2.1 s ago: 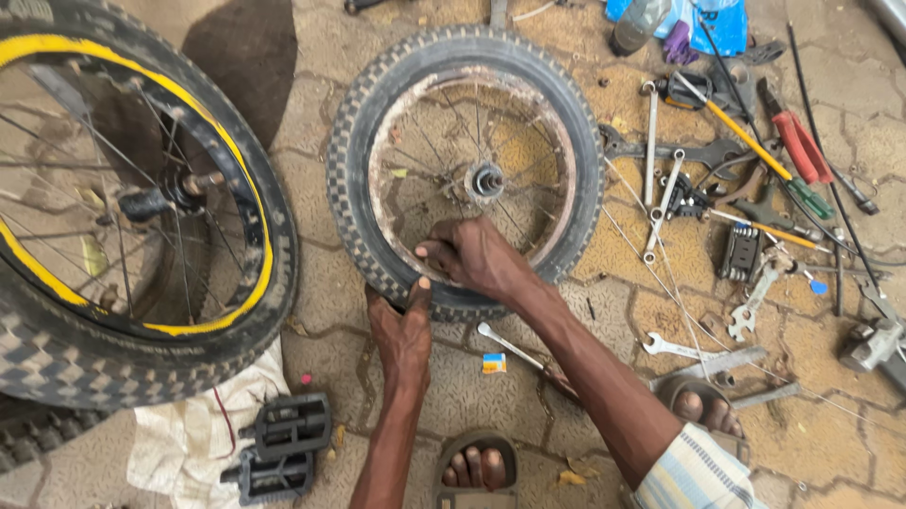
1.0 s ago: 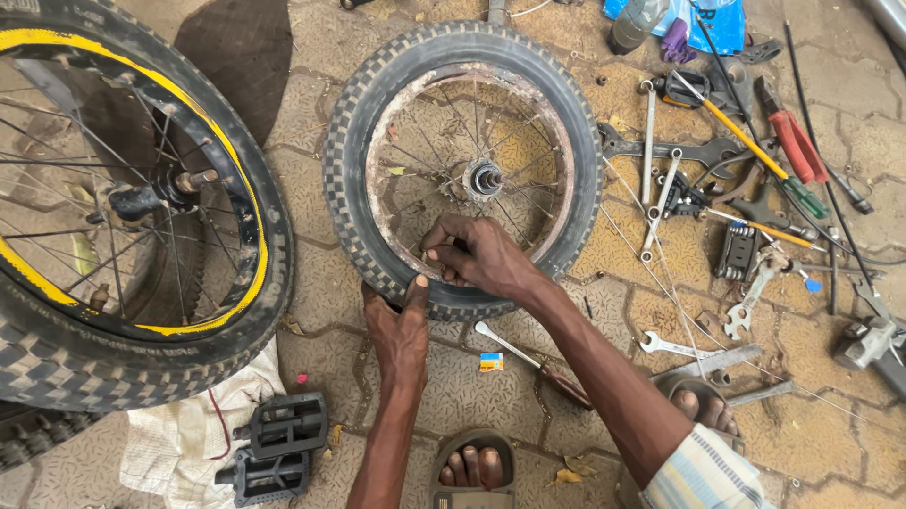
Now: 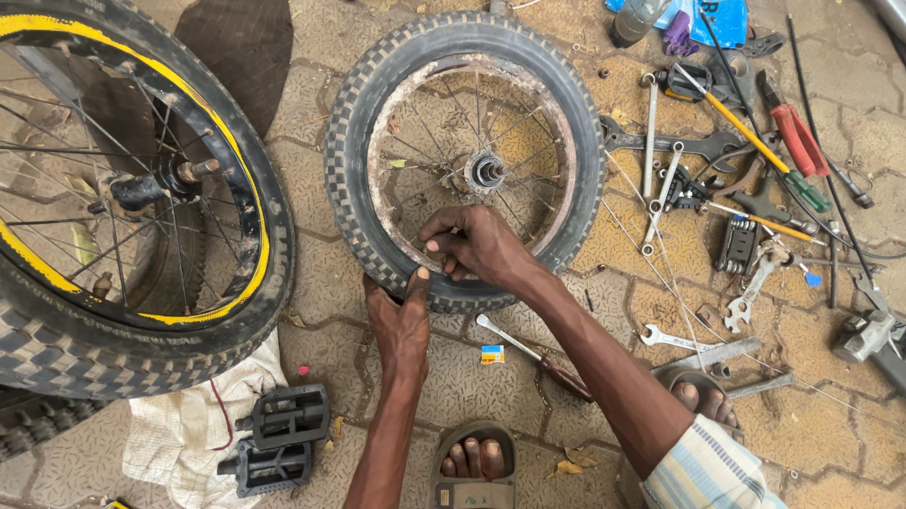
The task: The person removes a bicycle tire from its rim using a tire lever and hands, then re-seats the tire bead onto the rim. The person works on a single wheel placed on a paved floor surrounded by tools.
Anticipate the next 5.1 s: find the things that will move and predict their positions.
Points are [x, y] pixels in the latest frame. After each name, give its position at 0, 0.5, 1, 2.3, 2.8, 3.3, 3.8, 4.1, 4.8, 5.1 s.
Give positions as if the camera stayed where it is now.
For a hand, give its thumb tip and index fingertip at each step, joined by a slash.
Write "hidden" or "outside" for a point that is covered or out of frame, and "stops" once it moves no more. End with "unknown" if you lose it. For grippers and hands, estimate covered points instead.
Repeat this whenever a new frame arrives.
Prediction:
small bicycle wheel with rusty rim and grey knobby tire: [466, 161] [466, 160] [466, 160] [465, 161] [465, 161] [466, 159] [466, 160] [466, 162] [470, 151] [493, 91]
left hand: [427, 276]/[394, 255] [426, 274]/[396, 256] [429, 273]/[396, 256] [427, 275]/[394, 256] [428, 273]/[392, 255] [431, 270]/[395, 254] [431, 271]/[393, 257] [428, 270]/[398, 259] [431, 249]/[400, 232] [404, 81]/[408, 98]
right hand: [436, 241]/[425, 239] [426, 236]/[439, 248] [448, 243]/[428, 242] [444, 244]/[425, 244] [433, 238]/[433, 244] [435, 238]/[434, 246] [442, 240]/[434, 246] [432, 227]/[435, 231] [462, 276]/[468, 277] [445, 283]/[437, 254]

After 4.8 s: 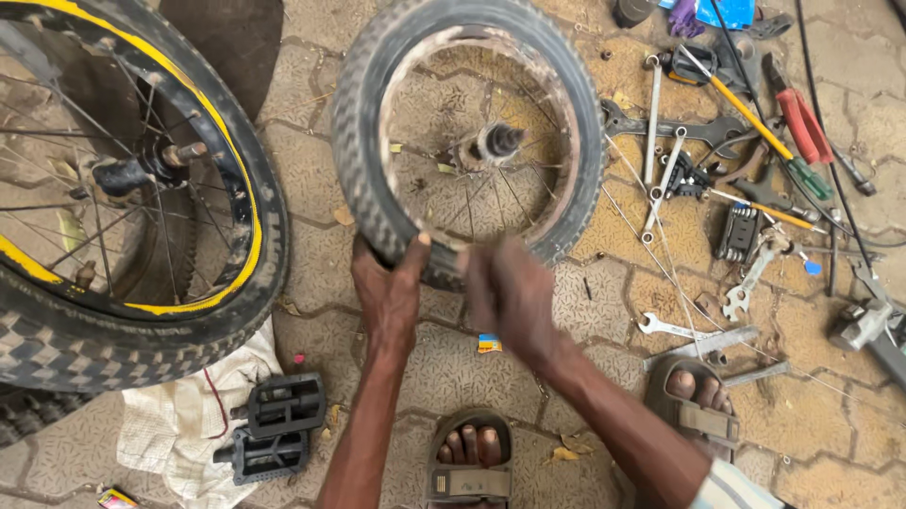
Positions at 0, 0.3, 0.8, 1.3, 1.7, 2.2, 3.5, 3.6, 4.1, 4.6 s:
small bicycle wheel with rusty rim and grey knobby tire: [469, 134] [493, 71] [475, 121] [499, 142] stops
small metal valve nut: hidden hidden hidden [467, 206] [447, 218] [446, 218] hidden hidden hidden hidden
left hand: [428, 236]/[397, 218] [401, 59]/[405, 78] [414, 173]/[384, 158] [441, 241]/[411, 215] [441, 241]/[409, 216] [443, 242]/[407, 219] [440, 243]/[413, 227] stops
right hand: [460, 263]/[466, 264] [443, 270]/[434, 240] [436, 339]/[435, 341] [475, 205]/[463, 199] [464, 215]/[447, 210] [459, 207]/[450, 214] [465, 194]/[464, 181] [467, 196]/[469, 175] [466, 203]/[466, 167] [462, 208]/[467, 170]

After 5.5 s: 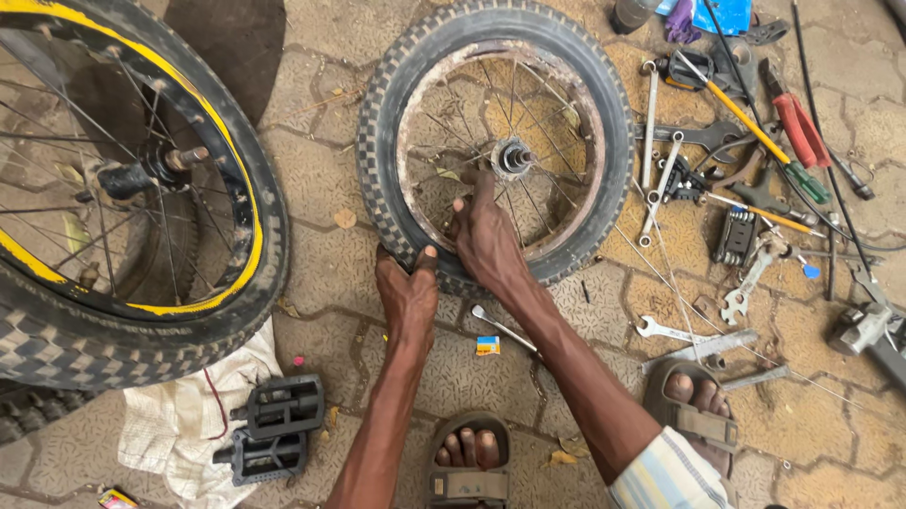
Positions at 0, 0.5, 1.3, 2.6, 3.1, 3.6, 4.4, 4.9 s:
left hand: [433, 249]/[418, 254] [434, 251]/[415, 242] [432, 252]/[417, 239] [432, 251]/[416, 239] [430, 249]/[413, 237] [430, 253]/[415, 235] [432, 255]/[417, 238] [432, 250]/[426, 246]
right hand: [466, 208]/[470, 175] [448, 214]/[460, 182] [443, 219]/[452, 195] [444, 222]/[453, 191] [439, 217]/[455, 191] [440, 224]/[455, 197] [440, 222]/[453, 193] [440, 216]/[448, 188]

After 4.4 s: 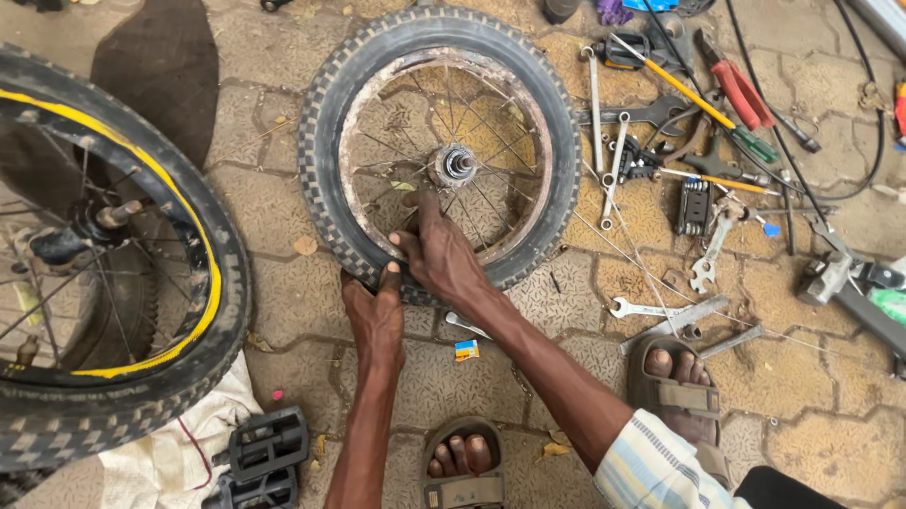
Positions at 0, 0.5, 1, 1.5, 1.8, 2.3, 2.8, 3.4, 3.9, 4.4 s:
left hand: [397, 268]/[381, 253] [396, 264]/[391, 260] [395, 265]/[379, 254] [392, 260]/[386, 246] [396, 263]/[379, 250] [396, 262]/[375, 242] [396, 261]/[372, 240] [397, 263]/[381, 250] [397, 262]/[381, 248] [387, 260]/[363, 235]
right hand: [400, 234]/[409, 204] [399, 228]/[403, 199] [404, 239]/[404, 221] [425, 252]/[407, 237] [425, 257]/[409, 239] [393, 233]/[399, 210] [404, 229]/[411, 206] [415, 227]/[405, 197] [398, 234]/[403, 201] [455, 238]/[449, 224]

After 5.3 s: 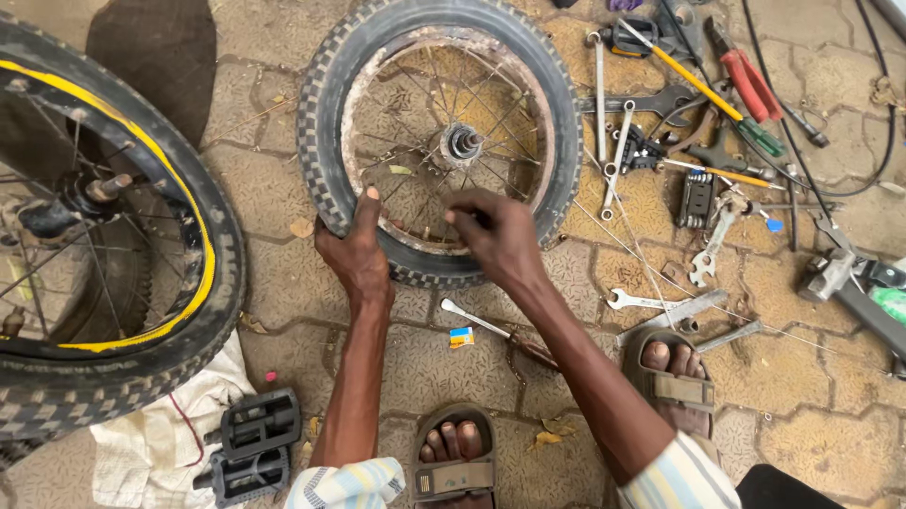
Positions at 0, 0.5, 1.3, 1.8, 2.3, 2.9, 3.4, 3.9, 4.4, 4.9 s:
small metal valve nut: [449, 212] [431, 212] [430, 221] [502, 224] [569, 227] [583, 179] [432, 221] [427, 228] hidden hidden
right hand: [462, 219]/[450, 208] [444, 208]/[431, 201] [448, 207]/[434, 215] [448, 232]/[437, 218] [577, 231]/[573, 223] [589, 191]/[586, 173] [442, 215]/[433, 215] [436, 217]/[425, 222] [426, 207]/[427, 193] [422, 216]/[420, 195]

